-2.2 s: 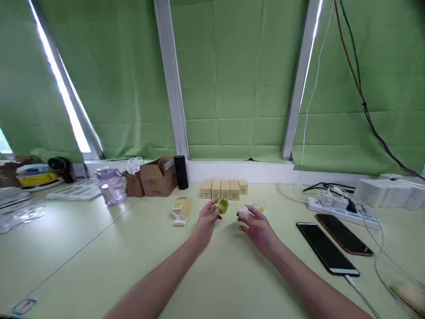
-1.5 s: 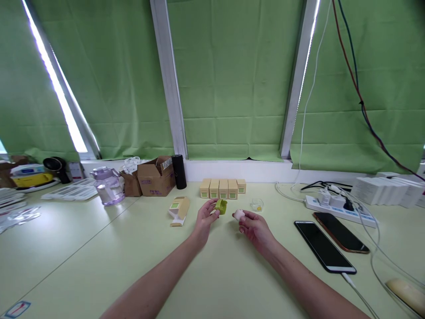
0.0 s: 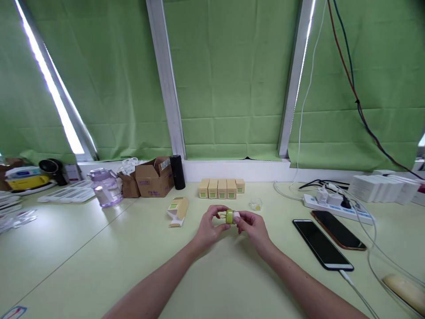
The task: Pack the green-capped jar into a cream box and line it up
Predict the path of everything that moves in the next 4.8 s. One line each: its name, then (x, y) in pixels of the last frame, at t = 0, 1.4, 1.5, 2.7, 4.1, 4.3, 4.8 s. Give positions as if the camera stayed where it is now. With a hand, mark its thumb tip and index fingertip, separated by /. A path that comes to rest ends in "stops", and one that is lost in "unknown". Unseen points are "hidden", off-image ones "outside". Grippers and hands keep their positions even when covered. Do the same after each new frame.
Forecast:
left hand: (229, 225)/(228, 211) (226, 209)/(231, 214) (226, 210)/(232, 216) (234, 215)/(234, 206) stops
right hand: (233, 216)/(232, 217) (235, 218)/(236, 210) (233, 222)/(234, 209) (238, 222)/(230, 211) stops

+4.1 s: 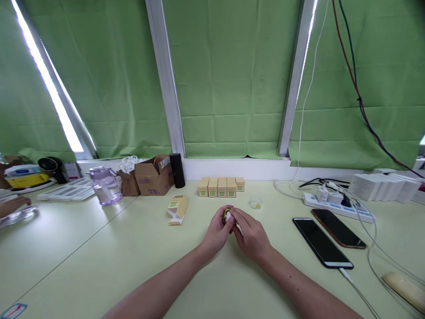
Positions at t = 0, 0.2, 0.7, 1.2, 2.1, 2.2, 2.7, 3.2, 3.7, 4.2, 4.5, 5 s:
green jar cap: (226, 215) (226, 215) (226, 215) (225, 215) (227, 214) (227, 214) (232, 212) (233, 214) (231, 217) (227, 210) (227, 210) (224, 206)
small white insert: (229, 216) (229, 216) (228, 215) (228, 215) (230, 215) (230, 215) (235, 209) hidden hidden hidden hidden hidden
left hand: (236, 215)/(234, 209) (235, 215)/(234, 209) (234, 215)/(234, 209) (234, 215)/(234, 209) (232, 213)/(230, 204) (232, 213)/(230, 203) (228, 210)/(227, 202) (225, 219)/(232, 206) (228, 221)/(235, 209) (227, 216)/(227, 204) (226, 216)/(227, 204) (227, 208)/(226, 209)
right hand: (235, 223)/(228, 210) (235, 222)/(228, 209) (235, 221)/(227, 208) (234, 221)/(226, 209) (235, 222)/(230, 206) (235, 221)/(231, 207) (236, 215)/(235, 207) (240, 207)/(236, 211) (237, 209)/(235, 218) (253, 206)/(255, 198) (261, 211)/(261, 193) (250, 204)/(254, 198)

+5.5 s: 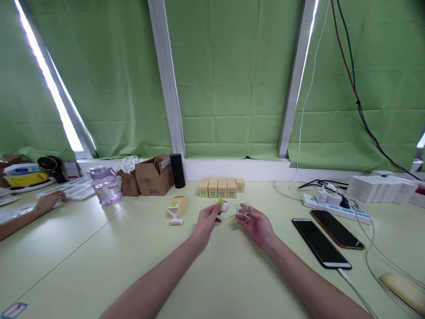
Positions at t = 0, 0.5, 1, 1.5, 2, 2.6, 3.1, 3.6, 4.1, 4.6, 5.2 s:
green jar cap: (222, 204) (223, 205) (225, 207) (228, 210) (229, 212) (229, 214) (233, 212) (233, 212) (234, 209) (240, 208) (235, 211)
small clear jar with yellow label: (243, 210) (237, 217) (234, 216) (232, 215) (231, 216) (232, 220) (233, 217) (233, 216) (234, 212) (241, 211) (236, 215)
left hand: (221, 203)/(225, 210) (222, 203)/(227, 210) (224, 205)/(229, 213) (227, 207)/(231, 215) (229, 209)/(230, 217) (232, 213)/(232, 216) (234, 219)/(229, 206) (234, 220)/(230, 207) (233, 222)/(228, 203) (231, 218)/(229, 205) (235, 218)/(229, 203)
right hand: (248, 205)/(243, 207) (236, 222)/(238, 208) (234, 216)/(235, 210) (235, 215)/(236, 211) (237, 215)/(236, 212) (232, 221)/(234, 211) (234, 218)/(237, 208) (234, 216)/(236, 209) (241, 211)/(238, 203) (245, 209)/(242, 206) (241, 214)/(242, 203)

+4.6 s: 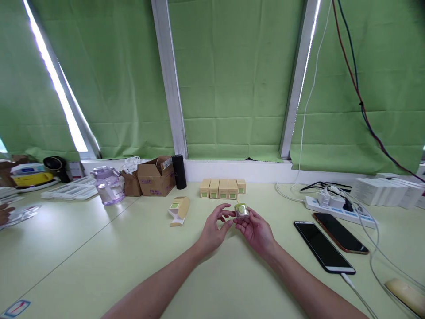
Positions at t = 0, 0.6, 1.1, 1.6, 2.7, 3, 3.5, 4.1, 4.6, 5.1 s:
green jar cap: (241, 209) (236, 213) (230, 216) (230, 222) stops
small clear jar with yellow label: (242, 213) (237, 216) (235, 218) (230, 227) stops
cream box with green label: (180, 210) (180, 210) (180, 210) (180, 210) (185, 203) (203, 194) (238, 206) (235, 218) (230, 219) (222, 204)
left hand: (232, 220)/(230, 206) (236, 220)/(230, 205) (234, 226)/(232, 210) (232, 232)/(233, 218) (185, 213)/(185, 197) (202, 208)/(206, 193) (228, 222)/(236, 216) (223, 220)/(225, 202) (228, 224)/(225, 209) (219, 209)/(217, 194)
right hand: (246, 211)/(243, 208) (242, 215)/(243, 205) (243, 215)/(245, 204) (247, 213)/(249, 206) (247, 212)/(249, 205) (243, 214)/(243, 207) (233, 219)/(235, 213) (244, 223)/(240, 204) (246, 220)/(246, 201) (245, 218)/(246, 201)

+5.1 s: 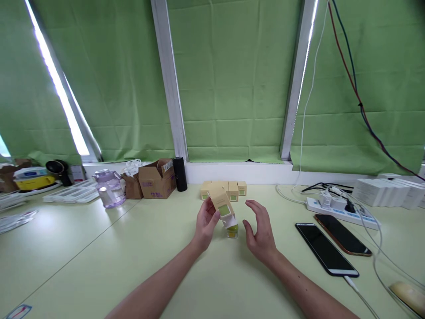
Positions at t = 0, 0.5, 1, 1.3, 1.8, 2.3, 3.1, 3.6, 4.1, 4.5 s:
cream box with green label: (222, 206) (229, 211) (233, 211) (233, 211) (232, 212) (233, 212) (237, 212) (234, 212) stops
left hand: (220, 211)/(217, 196) (224, 209)/(220, 201) (225, 215)/(221, 200) (230, 222)/(229, 207) (229, 217)/(229, 209) (228, 217)/(230, 209) (235, 230)/(233, 205) (236, 228)/(232, 204) (231, 221)/(228, 206) (230, 219)/(227, 206)
right hand: (247, 220)/(247, 203) (244, 224)/(236, 209) (246, 219)/(237, 208) (244, 219)/(238, 208) (243, 221)/(237, 209) (242, 221)/(237, 210) (243, 215)/(241, 206) (242, 217)/(239, 208) (241, 220)/(237, 209) (240, 222)/(236, 211)

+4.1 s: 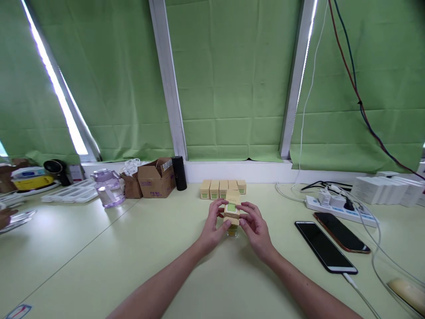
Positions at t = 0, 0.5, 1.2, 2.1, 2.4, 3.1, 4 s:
cream box with green label: (232, 210) (231, 209) (230, 209) (230, 208) (231, 207) (232, 200) (216, 208)
left hand: (231, 220)/(228, 204) (229, 218)/(226, 205) (230, 217)/(226, 207) (229, 215)/(226, 207) (228, 215)/(226, 208) (226, 216)/(224, 198) (216, 213)/(212, 201)
right hand: (241, 218)/(236, 208) (240, 220)/(235, 209) (237, 222)/(235, 210) (238, 220)/(234, 211) (239, 218)/(235, 212) (234, 227)/(228, 213) (238, 232)/(231, 219)

